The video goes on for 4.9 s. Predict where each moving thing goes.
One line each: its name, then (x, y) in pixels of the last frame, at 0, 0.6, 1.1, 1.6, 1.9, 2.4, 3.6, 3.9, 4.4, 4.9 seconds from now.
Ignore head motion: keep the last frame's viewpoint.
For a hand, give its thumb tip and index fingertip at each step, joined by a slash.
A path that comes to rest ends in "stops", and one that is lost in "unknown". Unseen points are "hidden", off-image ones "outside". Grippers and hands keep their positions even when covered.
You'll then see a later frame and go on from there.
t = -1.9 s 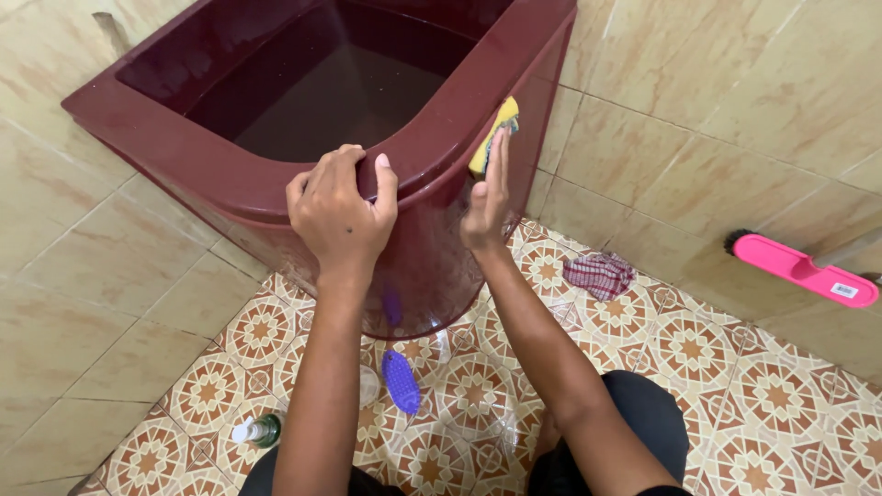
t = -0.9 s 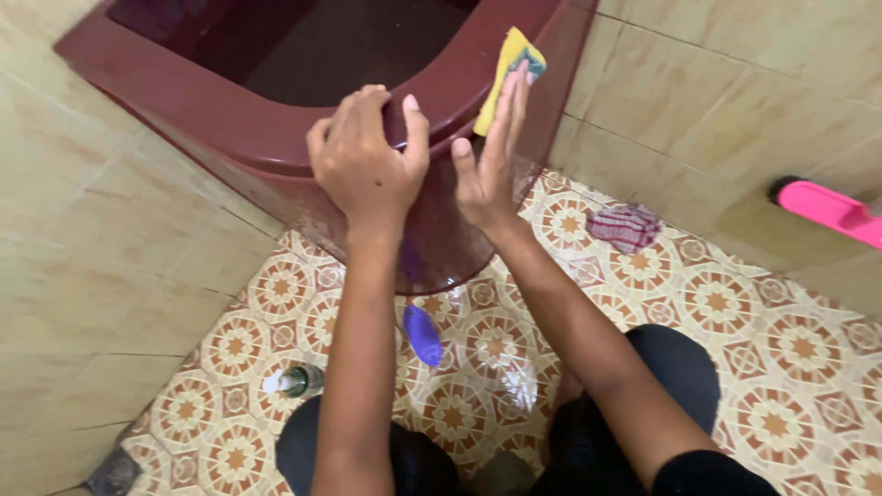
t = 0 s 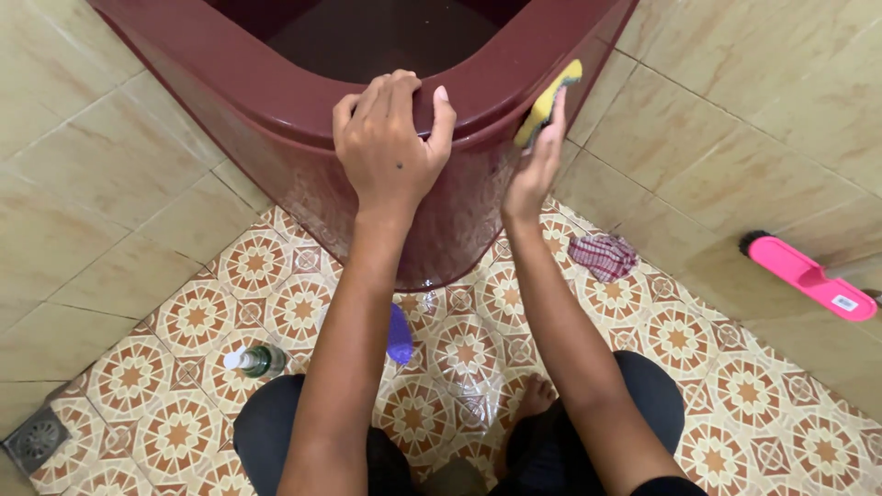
yellow and green sponge: (550, 101) (567, 103) (571, 95) (540, 159) (560, 94) (527, 172) (517, 137) (479, 196) (563, 90) (541, 147)
right hand: (558, 131)/(565, 90) (582, 111)/(565, 92) (606, 115)/(580, 80) (533, 156)/(538, 155) (546, 151)/(559, 98) (511, 183)/(527, 171) (484, 203)/(514, 152) (431, 242)/(472, 199) (539, 136)/(567, 96) (563, 133)/(537, 130)

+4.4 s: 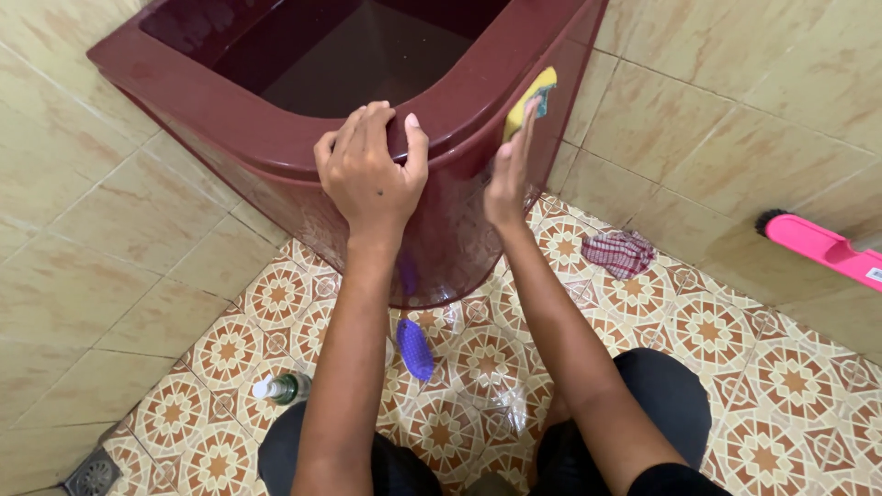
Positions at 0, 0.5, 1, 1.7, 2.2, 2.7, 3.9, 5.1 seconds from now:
yellow and green sponge: (531, 101) (525, 154) (470, 95) outside (402, 119) (305, 114) (289, 188) (245, 139)
left hand: (405, 117)/(390, 110) (401, 121)/(387, 113) (403, 123)/(389, 112) (396, 122)/(386, 108) (419, 149)/(402, 97) (303, 138)/(296, 111) (318, 206)/(289, 186) (302, 156)/(243, 139)
right hand: (511, 147)/(538, 105) (544, 139)/(522, 138) (482, 112)/(475, 109) (561, 11)/(545, 5) (455, 175)/(415, 108) (428, 158)/(435, 114) (420, 160)/(431, 123) (421, 159)/(431, 122)

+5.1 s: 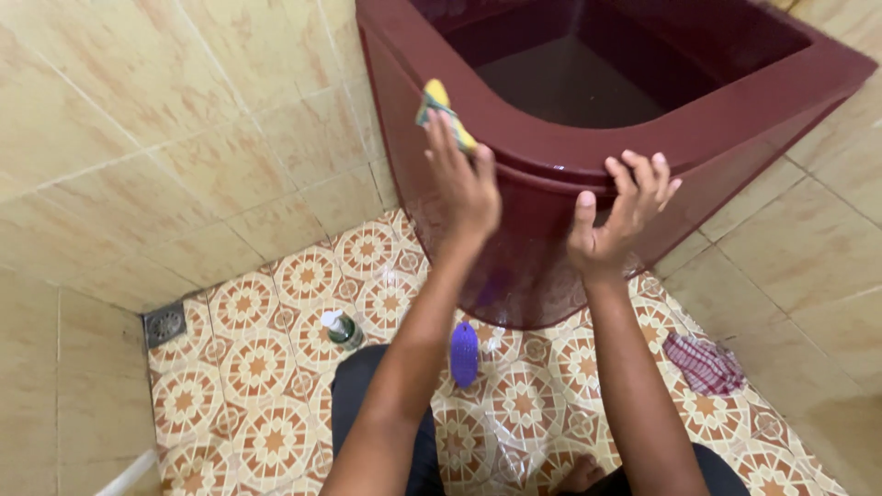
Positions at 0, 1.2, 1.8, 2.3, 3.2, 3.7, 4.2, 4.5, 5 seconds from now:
yellow and green sponge: (442, 114) (503, 130) (563, 143) (724, 80) (639, 163) (732, 131) (648, 209) (651, 211) (657, 204)
left hand: (481, 146)/(439, 113) (425, 95)/(448, 63) (550, 98)/(545, 94) (564, 142)/(532, 138) (553, 136)/(534, 133) (547, 134)/(532, 132) (550, 136)/(538, 131) (527, 157)/(530, 138) (534, 195)/(524, 158)
right hand: (586, 189)/(608, 160) (482, 140)/(507, 92) (570, 154)/(578, 115) (752, 71)/(746, 54) (651, 135)/(638, 150) (759, 100)/(758, 80) (628, 213)/(673, 196) (642, 214)/(636, 205) (647, 207)/(670, 202)

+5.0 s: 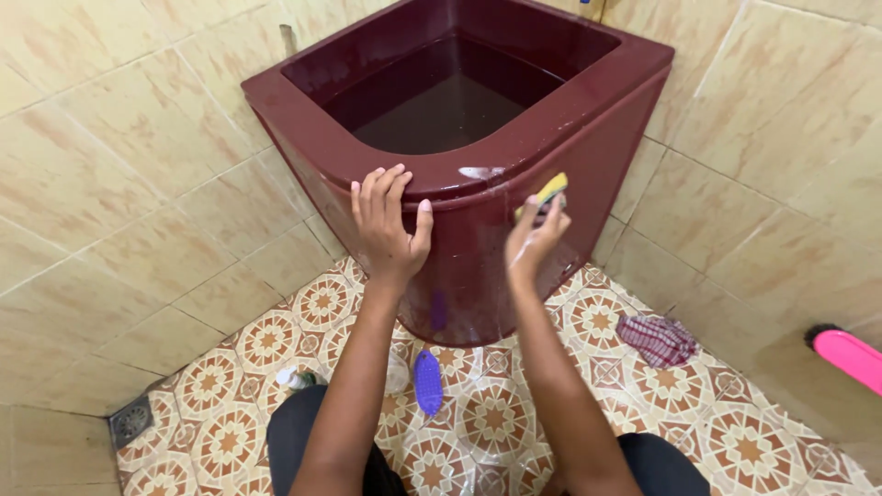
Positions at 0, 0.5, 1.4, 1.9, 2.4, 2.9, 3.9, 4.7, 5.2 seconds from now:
yellow and green sponge: (544, 196) (555, 159) (555, 139) (544, 227) (548, 149) (552, 193) (558, 185) (543, 187) (424, 183)
left hand: (424, 205)/(406, 176) (421, 200)/(403, 172) (423, 198)/(403, 169) (426, 204)/(406, 174) (426, 200)/(392, 172) (428, 202)/(398, 175) (430, 203)/(398, 180) (432, 207)/(398, 181) (449, 228)/(440, 195)
right hand: (535, 199)/(556, 191) (531, 184)/(554, 166) (523, 169)/(554, 142) (558, 214)/(541, 221) (518, 170)/(552, 149) (568, 189)/(564, 182) (546, 190)/(569, 181) (530, 194)/(553, 181) (428, 215)/(428, 172)

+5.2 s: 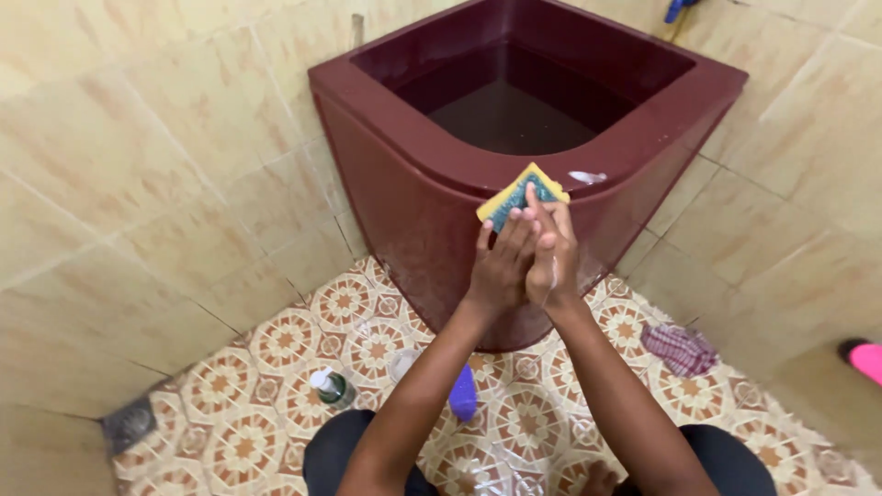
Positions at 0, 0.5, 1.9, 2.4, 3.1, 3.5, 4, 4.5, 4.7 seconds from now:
yellow and green sponge: (522, 197) (404, 139) (427, 182) (493, 170) (612, 176) (667, 185) (658, 183) (634, 218) (637, 204)
left hand: (531, 244)/(528, 210) (444, 188)/(406, 156) (420, 213)/(426, 185) (513, 211)/(513, 182) (524, 223)/(509, 184) (526, 234)/(509, 197) (517, 250)/(480, 220) stops
right hand: (550, 235)/(533, 187) (523, 196)/(527, 174) (512, 223)/(529, 182) (555, 236)/(565, 191) (609, 186)/(618, 159) (645, 204)/(678, 178) (636, 203)/(663, 186) (629, 221)/(637, 215) (621, 231)/(644, 199)

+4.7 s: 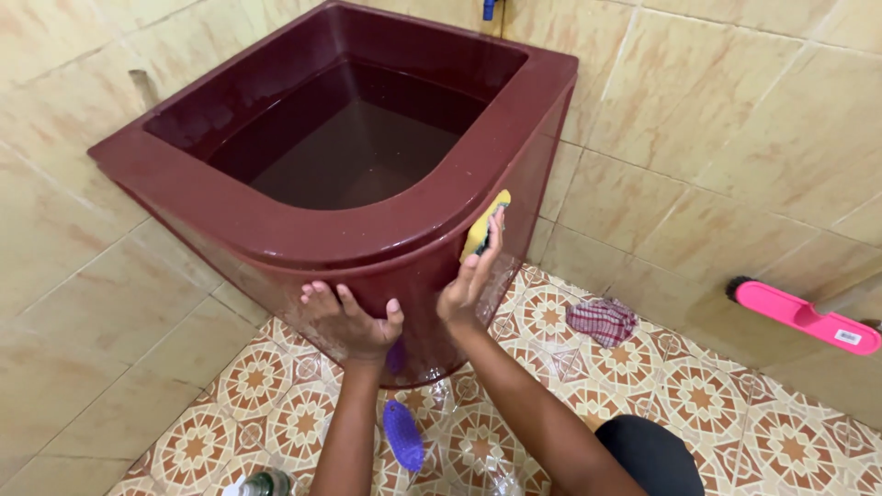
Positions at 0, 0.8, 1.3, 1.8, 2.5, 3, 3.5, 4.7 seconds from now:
yellow and green sponge: (487, 225) (461, 265) (448, 278) (369, 291) (261, 261) (255, 276) (268, 282) (399, 281)
left hand: (392, 301)/(339, 287) (382, 312)/(313, 303) (394, 310)/(321, 303) (408, 318)/(378, 293) (292, 276)/(241, 261) (281, 284)/(244, 274) (278, 298)/(253, 271) (328, 260)/(332, 237)
right hand: (476, 257)/(495, 215) (451, 289)/(472, 258) (456, 263)/(453, 275) (386, 297)/(391, 301) (391, 280)/(462, 246) (382, 290)/(454, 245) (384, 287)/(457, 242) (374, 293)/(380, 244)

